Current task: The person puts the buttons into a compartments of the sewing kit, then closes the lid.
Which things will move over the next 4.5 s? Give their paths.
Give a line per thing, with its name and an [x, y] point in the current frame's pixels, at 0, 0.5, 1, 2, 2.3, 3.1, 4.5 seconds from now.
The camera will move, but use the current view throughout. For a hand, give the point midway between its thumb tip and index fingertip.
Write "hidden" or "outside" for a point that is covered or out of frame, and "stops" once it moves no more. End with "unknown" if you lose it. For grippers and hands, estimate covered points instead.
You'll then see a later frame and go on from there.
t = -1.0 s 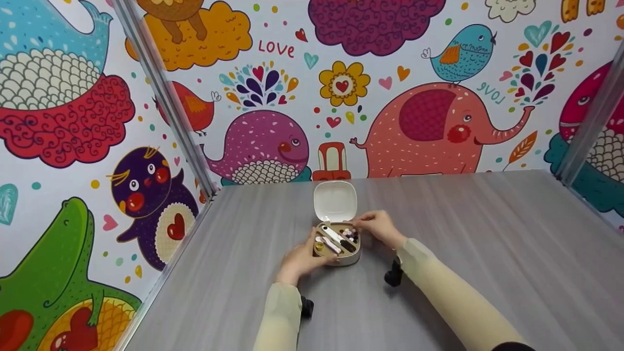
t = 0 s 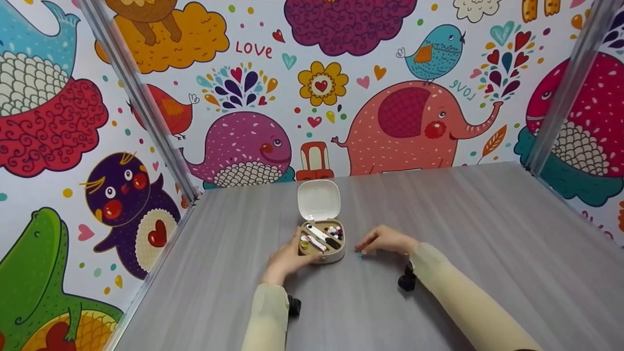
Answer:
small teal button: [360, 254] [360, 254] [360, 255] [364, 254] [366, 250] [368, 231] [341, 226]
right hand: [358, 255] [358, 257] [359, 258] [364, 257] [365, 253] [367, 234] [341, 228]

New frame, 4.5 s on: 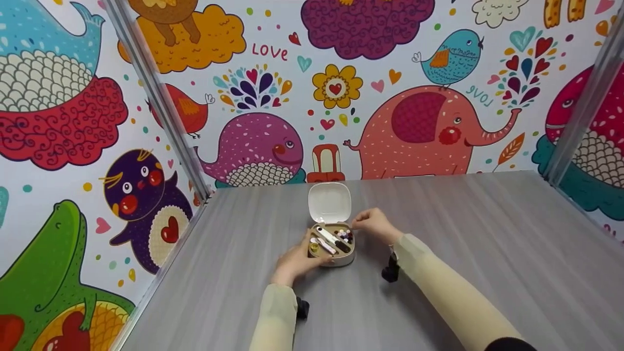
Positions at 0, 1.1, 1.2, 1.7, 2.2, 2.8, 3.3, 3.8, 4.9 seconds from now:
left hand: [319, 246] [319, 246] [319, 245] [318, 246] [316, 245] [306, 217] [315, 203] stops
right hand: [351, 232] [343, 232] [344, 231] [349, 238] [346, 243] stops

